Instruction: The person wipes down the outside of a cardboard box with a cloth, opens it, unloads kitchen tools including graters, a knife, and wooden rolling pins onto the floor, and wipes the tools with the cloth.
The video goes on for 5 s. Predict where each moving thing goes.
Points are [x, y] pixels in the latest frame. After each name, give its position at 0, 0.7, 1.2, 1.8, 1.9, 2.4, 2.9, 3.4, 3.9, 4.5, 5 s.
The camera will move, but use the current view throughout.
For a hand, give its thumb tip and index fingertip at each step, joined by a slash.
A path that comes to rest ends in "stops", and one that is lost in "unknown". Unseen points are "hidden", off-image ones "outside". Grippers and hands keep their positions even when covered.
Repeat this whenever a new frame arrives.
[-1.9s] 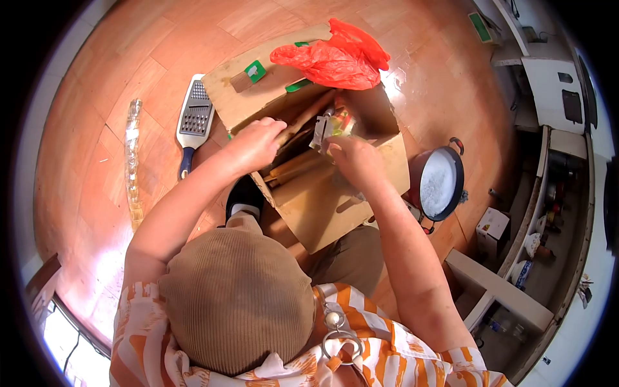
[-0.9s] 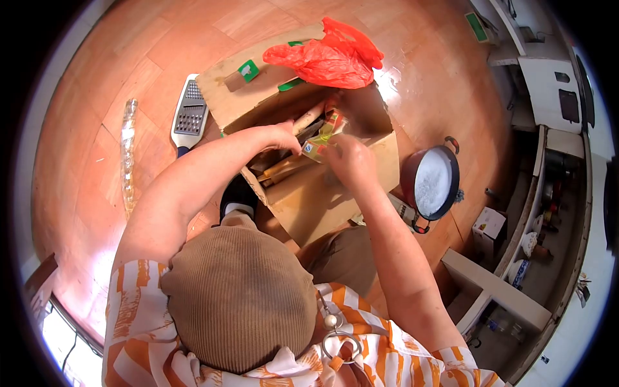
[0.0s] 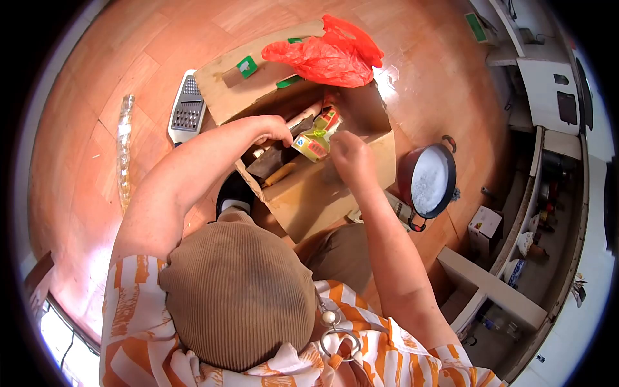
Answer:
colorful seasoning packet: [317, 135] [335, 125] [312, 130] [311, 127] [311, 127] [311, 127] [318, 122] [318, 115] [164, 100] [165, 128] [165, 128]
bunch of cleavers with a wooden stick: [276, 153] [273, 130] [150, 143] [145, 153] [145, 153] [146, 156] [154, 174] stops
bunch of wooden rolling pins and sticks: [276, 164] [276, 164] [276, 164] [276, 164] [276, 164] [276, 164] [276, 164] [276, 164] [276, 164] [276, 164] [292, 155]
left hand: [290, 147]/[288, 141] [259, 133]/[261, 120] [133, 168]/[149, 142] [142, 162]/[143, 153] [144, 162]/[143, 153] [134, 165]/[126, 153] [292, 148]/[314, 145] [294, 100]/[307, 97] [117, 101]/[125, 93] [169, 92]/[178, 81] [278, 134]/[286, 116]
right hand: [335, 143]/[336, 140] [344, 137]/[346, 135] [335, 144]/[335, 126] [338, 148]/[338, 144] [338, 146]/[339, 142] stops

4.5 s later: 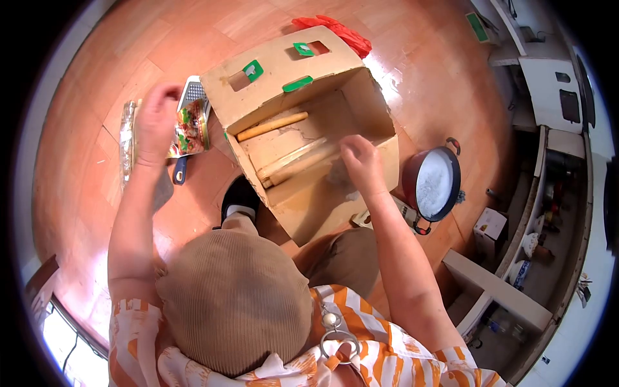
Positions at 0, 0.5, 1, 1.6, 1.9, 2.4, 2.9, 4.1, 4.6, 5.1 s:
green printed cardboard box: [305, 135] [308, 136] [307, 137] [306, 138] [307, 139] [304, 136] [303, 133] [302, 88] [363, 64] [318, 67]
bunch of wooden rolling pins and sticks: [295, 162] [296, 160] [300, 159] [299, 166] [297, 126] [161, 178] [179, 170] hidden [192, 203] [192, 203]
long wooden rolling pin: [303, 164] [303, 164] [304, 153] [305, 135] [305, 126] [168, 168] [181, 165] hidden [194, 205] [194, 205]
gray cleaning cloth: [339, 176] [340, 174] [338, 174] [340, 174] [341, 174] [342, 176] [341, 179] [341, 201] [393, 167] [369, 163]
left hand: [172, 98]/[181, 87] [282, 139]/[290, 121] [299, 171]/[299, 149] [305, 170]/[305, 163] [299, 145]/[299, 130] [161, 200]/[168, 178] [173, 190]/[160, 165] [321, 138]/[325, 136] [345, 42]/[377, 25] [291, 185]/[294, 182]
right hand: [347, 147]/[346, 143] [345, 147]/[344, 143] [344, 146]/[343, 142] [346, 146]/[345, 143] [346, 144]/[345, 141] [347, 146]/[346, 143] [347, 147]/[346, 143] [354, 184]/[351, 182] [440, 154]/[414, 146] [415, 129]/[399, 129]

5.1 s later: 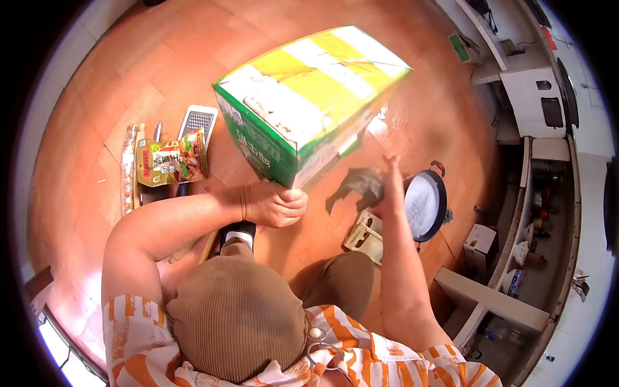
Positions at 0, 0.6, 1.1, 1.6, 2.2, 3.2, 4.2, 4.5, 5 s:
green printed cardboard box: [309, 102] [271, 97] [269, 146] [324, 179] [318, 177] [293, 144] [289, 119] [294, 120] [305, 122]
cream plastic mandoline slicers: [368, 236] [368, 236] [368, 236] [368, 236] [368, 236] [368, 236] [368, 236] [368, 236] [390, 236]
gray cleaning cloth: [358, 189] [367, 154] [346, 148] [319, 168] [329, 172] [408, 174] [420, 232] [385, 256] [379, 252]
left hand: [286, 210]/[289, 208] [207, 109]/[217, 91] [204, 89]/[210, 85] [284, 119]/[288, 116] [316, 137]/[322, 130] [214, 86]/[217, 83] [199, 87]/[198, 86] [214, 98]/[211, 95] [209, 122]/[209, 116]
right hand: [399, 155]/[385, 156] [398, 132]/[386, 129] [374, 130]/[369, 124] [325, 154]/[325, 150] [326, 179]/[324, 169] [445, 179]/[438, 159] [449, 223]/[443, 220] [394, 247]/[396, 241] [370, 230]/[367, 221]

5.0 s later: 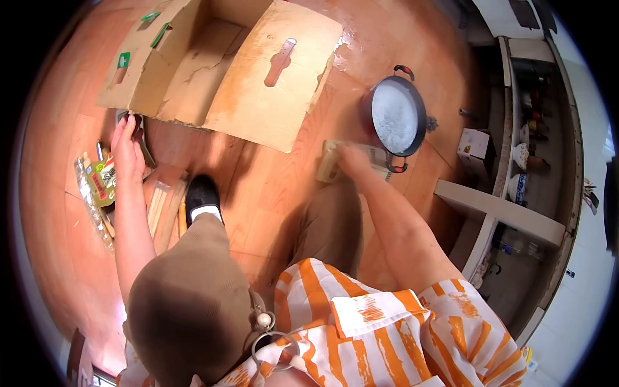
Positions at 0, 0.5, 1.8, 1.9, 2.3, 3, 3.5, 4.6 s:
cream plastic mandoline slicers: [350, 162] [361, 159] [354, 181] [358, 181] [284, 149] [263, 136] [266, 133] hidden
gray cleaning cloth: [360, 179] [353, 176] hidden hidden [339, 162] [322, 165] [321, 164] hidden
left hand: [130, 118]/[130, 112] [158, 144]/[159, 134] [239, 170]/[245, 160] [246, 173]/[250, 145] [237, 176]/[253, 157] [221, 153]/[245, 149] [226, 162]/[242, 149] unknown
right hand: [344, 157]/[338, 149] [347, 144]/[345, 138] [428, 120]/[421, 107] [434, 121]/[424, 108] [362, 118]/[348, 112] [349, 123]/[335, 119] [355, 119]/[340, 111] unknown

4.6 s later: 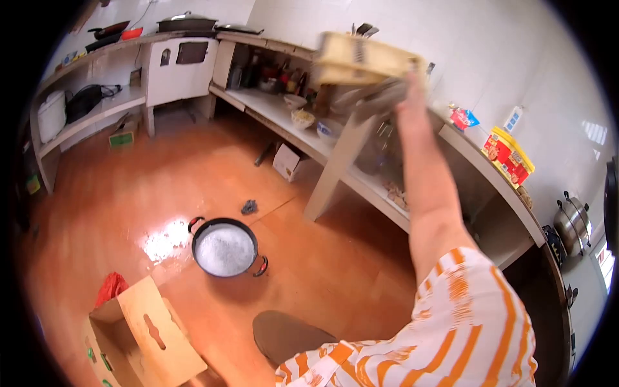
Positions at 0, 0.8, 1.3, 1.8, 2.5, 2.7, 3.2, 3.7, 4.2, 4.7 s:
colorful seasoning packet: outside outside outside outside outside outside [167, 374] [217, 345] [228, 374] [230, 370]
gray cleaning cloth: hidden [450, 135] hidden hidden [206, 344] [196, 359] outside [234, 353] [246, 345] [246, 342]

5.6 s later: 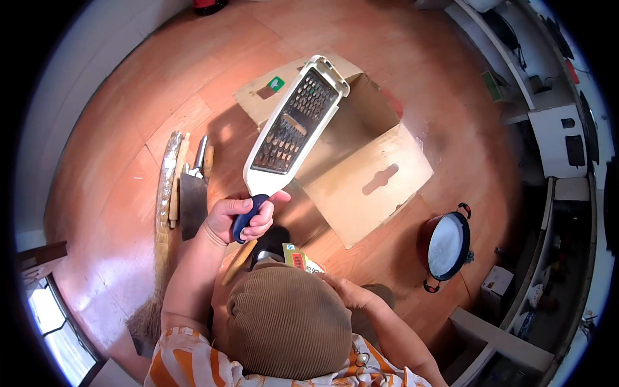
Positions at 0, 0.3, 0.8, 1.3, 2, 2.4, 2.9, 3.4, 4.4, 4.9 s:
colorful seasoning packet: [302, 260] [310, 274] stops
long wooden rolling pin: [233, 245] [233, 245] [233, 245] [233, 245] [233, 245] [233, 245] [233, 245] [233, 245] [252, 224] [309, 225]
white grater with blue handle: [293, 131] [346, 143] [389, 177] [374, 186] [381, 198] [523, 363] hidden hidden hidden hidden
gray cleaning cloth: [355, 287] [345, 284] [349, 238] [343, 243] [344, 253] hidden hidden hidden [482, 320] [359, 190]
left hand: [249, 201]/[288, 198] [288, 201]/[289, 170] [311, 219]/[308, 185] [315, 213]/[313, 201] [314, 229]/[324, 217] unknown
right hand: [322, 297]/[315, 277] [343, 266]/[334, 261] [370, 200]/[359, 207] [369, 204]/[353, 216] [376, 216]/[362, 229] unknown

